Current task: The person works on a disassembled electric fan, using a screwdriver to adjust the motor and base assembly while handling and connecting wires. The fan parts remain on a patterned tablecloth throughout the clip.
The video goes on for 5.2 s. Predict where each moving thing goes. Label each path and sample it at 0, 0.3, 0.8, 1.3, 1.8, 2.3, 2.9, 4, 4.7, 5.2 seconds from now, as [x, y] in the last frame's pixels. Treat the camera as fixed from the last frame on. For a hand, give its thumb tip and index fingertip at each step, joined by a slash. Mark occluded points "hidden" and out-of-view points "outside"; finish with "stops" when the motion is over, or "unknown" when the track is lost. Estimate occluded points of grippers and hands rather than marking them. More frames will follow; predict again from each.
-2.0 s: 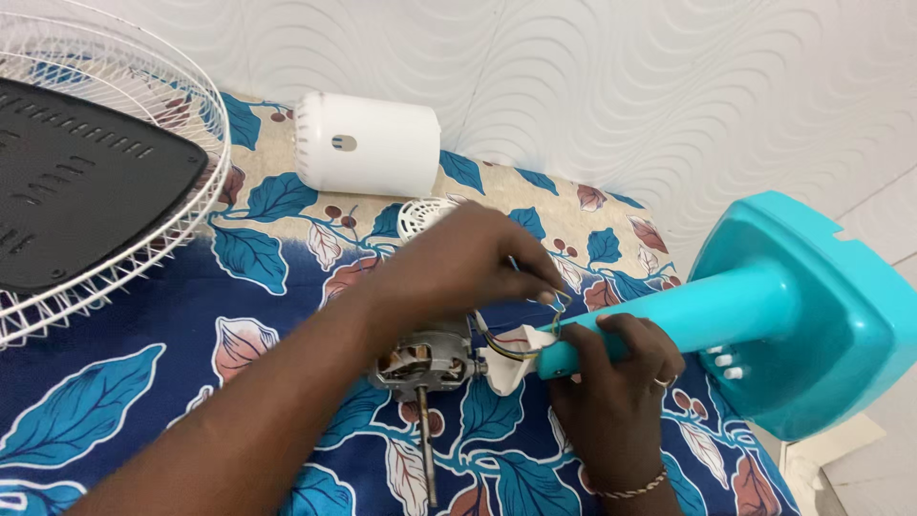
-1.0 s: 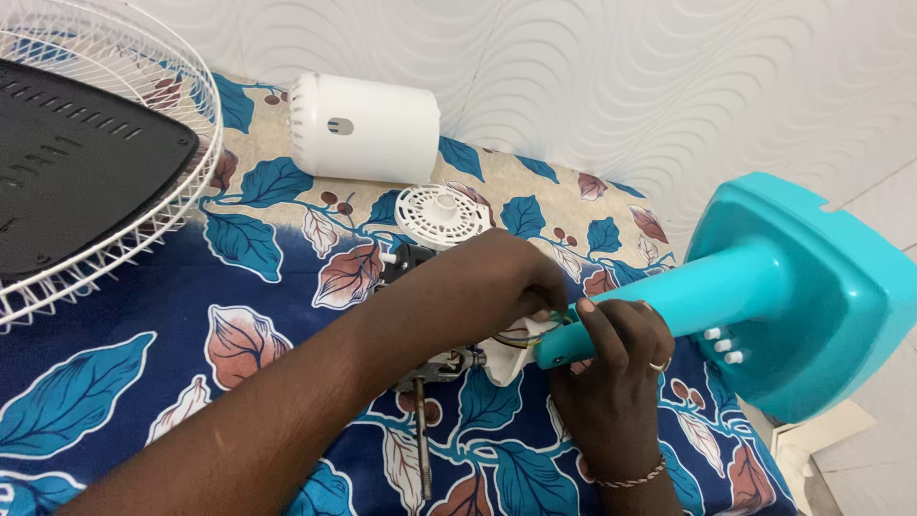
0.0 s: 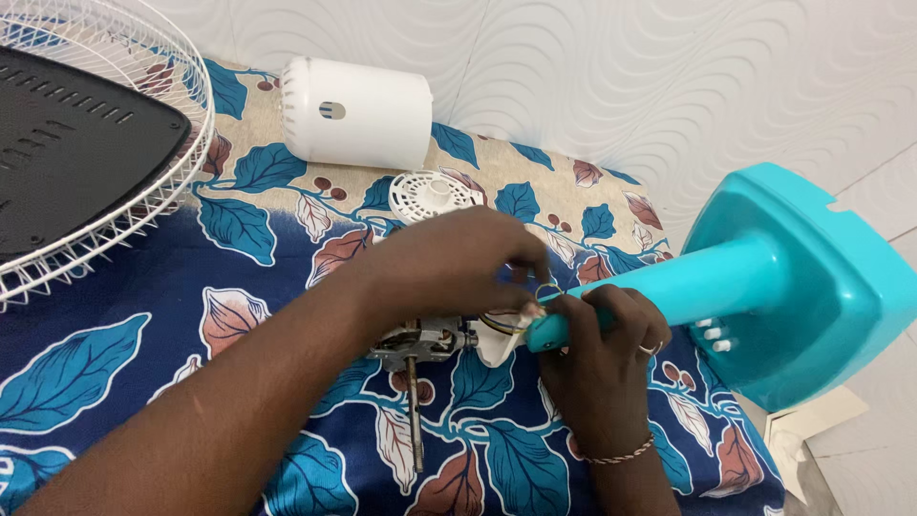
turquoise fan stand with base: [752, 275] [755, 279] [750, 271] [746, 267] [747, 273] [756, 274] [751, 264] [758, 287] [769, 285] [803, 322]
metal fan motor with white bracket: [423, 341] [423, 341] [423, 341] [423, 341] [423, 341] [423, 341] [423, 341] [400, 327] [411, 350] [412, 354]
thin blue wire: [546, 285] [563, 257] hidden hidden hidden [511, 263] hidden hidden [549, 244] [527, 263]
yellow and black motor wires: [507, 324] [509, 325] [520, 325] [516, 324] [511, 311] [500, 312] [511, 316] [499, 315] [516, 321] [535, 310]
left hand: [529, 308]/[538, 282] [545, 304]/[562, 291] [544, 315]/[560, 311] [539, 310]/[552, 306] [530, 297]/[559, 287] [489, 275]/[510, 254] [492, 320]/[498, 310] [481, 308]/[501, 300] [499, 346]/[493, 308] [506, 353]/[504, 319]
right hand: [542, 338]/[556, 308] [545, 329]/[555, 304] [546, 323]/[576, 294] [549, 331]/[579, 294] [558, 327]/[586, 289] [548, 323]/[572, 289] [541, 333]/[547, 281] [511, 364]/[508, 331] [573, 275]/[556, 243] [541, 270]/[526, 265]

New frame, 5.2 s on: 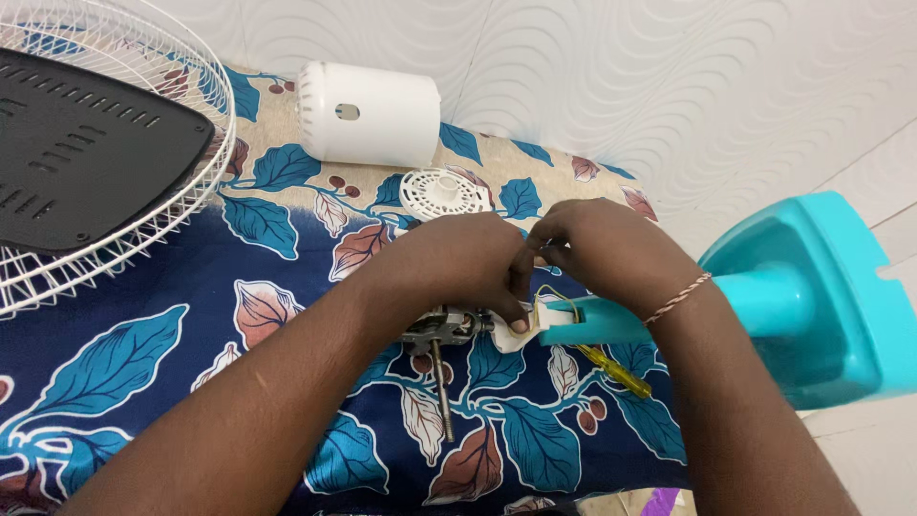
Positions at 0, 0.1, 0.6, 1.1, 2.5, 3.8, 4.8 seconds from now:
turquoise fan stand with base: [774, 301] [774, 301] [774, 301] [774, 301] [774, 301] [771, 265] [701, 240]
metal fan motor with white bracket: [441, 328] [444, 326] [439, 323] [433, 321] [438, 318] [426, 315] [396, 278]
thin blue wire: [533, 251] [536, 250] [548, 230] [554, 227] [732, 227] [711, 253] [822, 210]
yellow and black motor wires: [542, 294] [545, 292] [536, 287] [526, 304] [553, 282] [551, 283] [543, 257]
left hand: [516, 334]/[512, 304] [516, 332]/[517, 303] [510, 329]/[509, 300] [528, 296]/[518, 295] [518, 363]/[520, 321] [516, 345]/[538, 298] [525, 326]/[519, 281]
right hand: [545, 257]/[532, 254] [545, 259]/[537, 259] [564, 235]/[551, 201] [573, 227]/[561, 201] [737, 236]/[745, 211] [713, 247]/[699, 228] [783, 191]/[773, 183]

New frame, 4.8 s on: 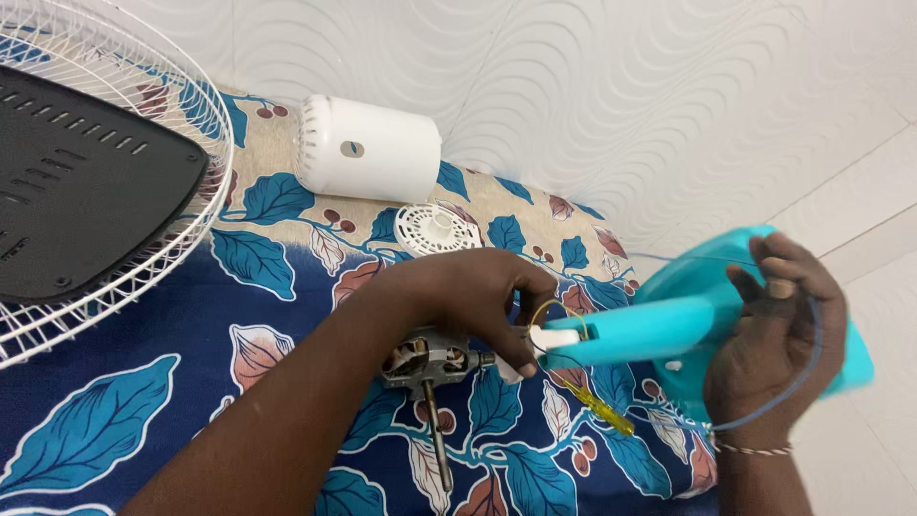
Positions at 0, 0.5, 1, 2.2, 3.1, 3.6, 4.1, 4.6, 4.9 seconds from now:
turquoise fan stand with base: [709, 315] [760, 340] stops
thin blue wire: [805, 287] [683, 281] [580, 302] [557, 286] [638, 352] hidden hidden hidden hidden
yellow and black motor wires: [542, 308] [536, 317] [539, 317] [533, 316] [527, 321] [536, 319] [530, 324] stops
left hand: [526, 380]/[518, 331] [514, 386]/[514, 342] [522, 381]/[524, 334] [509, 381]/[512, 340] [510, 383]/[517, 334] [513, 381]/[511, 338] [498, 372]/[507, 336] [510, 379]/[508, 337] [510, 380]/[509, 338]
right hand: [771, 266]/[761, 256] [640, 242]/[613, 249] [540, 271]/[519, 272] [594, 299]/[579, 273] [565, 335]/[561, 337] [609, 344]/[574, 338] [543, 411]/[504, 384] [587, 350]/[570, 336] [586, 364]/[549, 339]

